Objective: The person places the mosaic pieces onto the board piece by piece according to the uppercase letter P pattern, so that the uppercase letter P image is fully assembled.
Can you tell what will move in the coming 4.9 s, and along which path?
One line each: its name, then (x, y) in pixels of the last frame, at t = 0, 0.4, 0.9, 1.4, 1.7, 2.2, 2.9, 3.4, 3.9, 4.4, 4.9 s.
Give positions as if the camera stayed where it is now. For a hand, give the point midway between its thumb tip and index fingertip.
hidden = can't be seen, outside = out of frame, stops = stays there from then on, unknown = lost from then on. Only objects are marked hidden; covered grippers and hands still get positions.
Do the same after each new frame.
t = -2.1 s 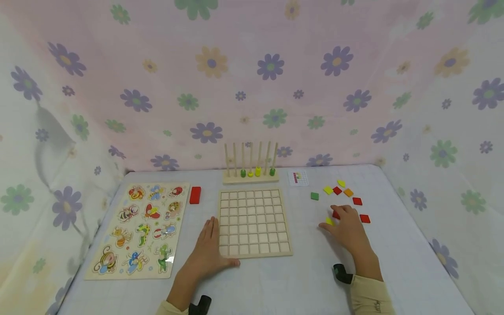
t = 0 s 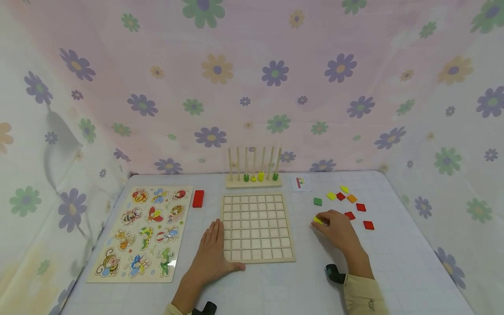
yellow square mosaic tile: (318, 220) (302, 212) (289, 209) (276, 206) (270, 206) (263, 206) stops
right hand: (319, 223) (303, 215) (290, 211) (277, 208) (271, 208) (264, 208) stops

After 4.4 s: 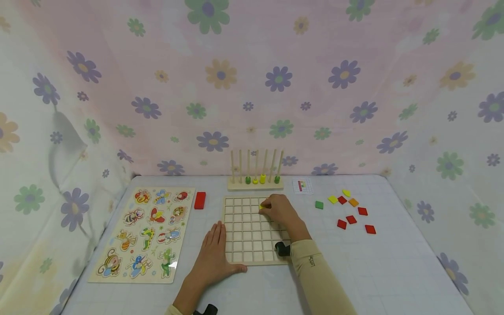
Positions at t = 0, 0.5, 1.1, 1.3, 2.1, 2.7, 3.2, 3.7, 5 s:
right hand: (263, 210) (264, 210) (264, 209) (264, 209) (266, 208) (277, 204) (301, 205) (334, 205) (363, 207)

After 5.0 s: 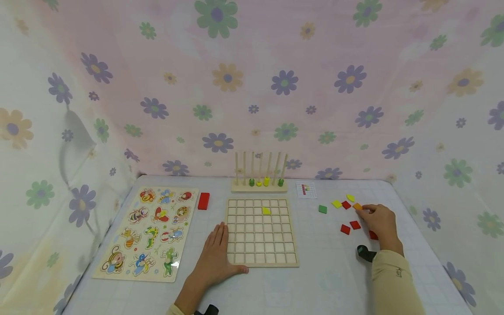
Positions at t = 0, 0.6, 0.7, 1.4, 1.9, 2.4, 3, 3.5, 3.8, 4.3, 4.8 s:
orange square mosaic tile: (358, 207) (359, 206) (358, 205) (345, 203) (326, 201) (309, 202) (285, 203) (269, 204) (263, 207) (259, 210) (258, 210)
right hand: (367, 212) (368, 210) (367, 210) (352, 208) (334, 204) (316, 206) (292, 207) (276, 208) (270, 210) (264, 213) (263, 213)

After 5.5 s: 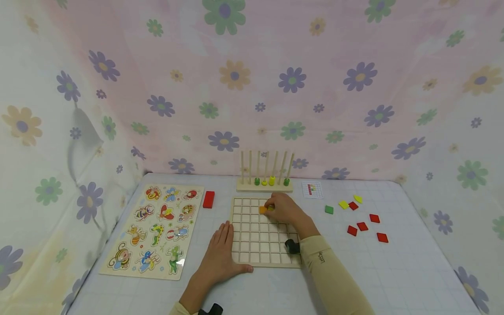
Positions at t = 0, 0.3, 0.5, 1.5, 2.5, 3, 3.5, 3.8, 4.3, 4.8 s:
right hand: (268, 212) (268, 212) (268, 212) (268, 209) (312, 213) (338, 223) (357, 233) stops

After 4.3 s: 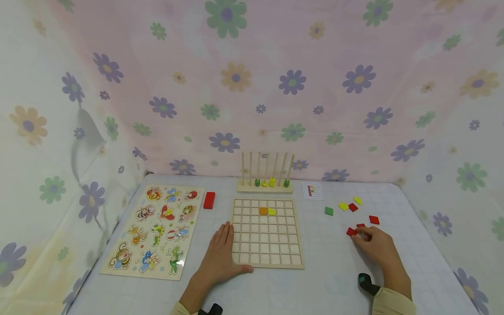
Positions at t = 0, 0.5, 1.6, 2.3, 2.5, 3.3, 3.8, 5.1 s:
red square mosaic tile: (351, 232) (350, 232) (331, 224) (294, 209) (285, 207) (261, 209) (256, 209) (255, 210)
right hand: (360, 237) (358, 238) (337, 229) (301, 214) (291, 212) (267, 212) (261, 212) (259, 212)

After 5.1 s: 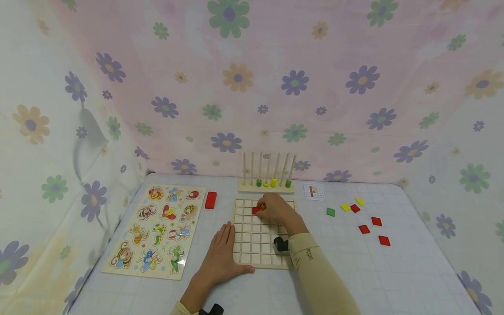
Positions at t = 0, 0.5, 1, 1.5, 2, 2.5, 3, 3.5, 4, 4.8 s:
right hand: (261, 213) (260, 212) (259, 212) (258, 211) (264, 208) (296, 210) (325, 218) (352, 225) (371, 233) (372, 236)

